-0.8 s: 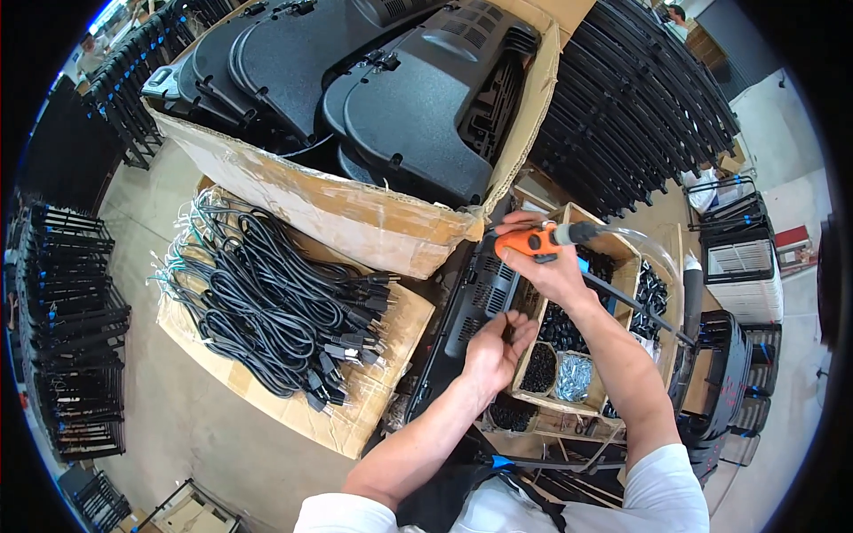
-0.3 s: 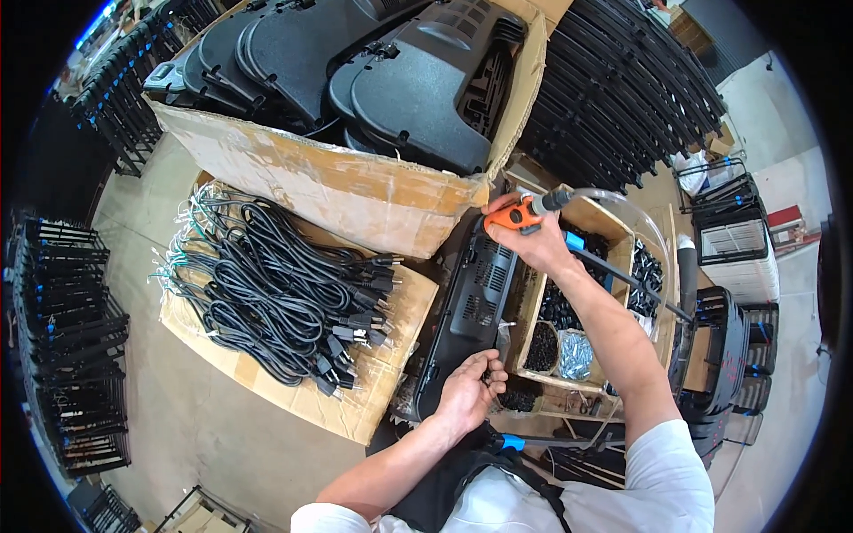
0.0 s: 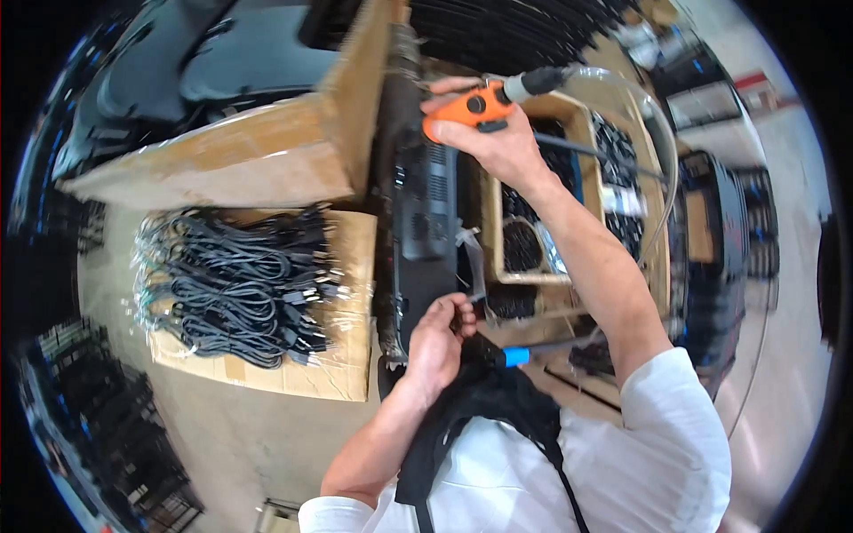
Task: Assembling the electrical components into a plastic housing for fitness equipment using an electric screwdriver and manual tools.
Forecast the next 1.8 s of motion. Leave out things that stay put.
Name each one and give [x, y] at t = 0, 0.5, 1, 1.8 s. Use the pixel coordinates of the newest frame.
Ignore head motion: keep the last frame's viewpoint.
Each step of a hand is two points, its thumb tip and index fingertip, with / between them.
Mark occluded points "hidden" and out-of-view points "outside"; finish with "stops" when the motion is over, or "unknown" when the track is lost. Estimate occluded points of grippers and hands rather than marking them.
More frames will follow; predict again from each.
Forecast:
orange electric screwdriver: [473, 107] [705, 355] [617, 405] [590, 308]
left hand: [449, 299]/[467, 298] [526, 279]/[526, 284] [538, 343]/[516, 336] [541, 340]/[520, 338]
right hand: [441, 131]/[442, 94] [694, 343]/[709, 307] [599, 389]/[601, 384] [560, 365]/[559, 369]

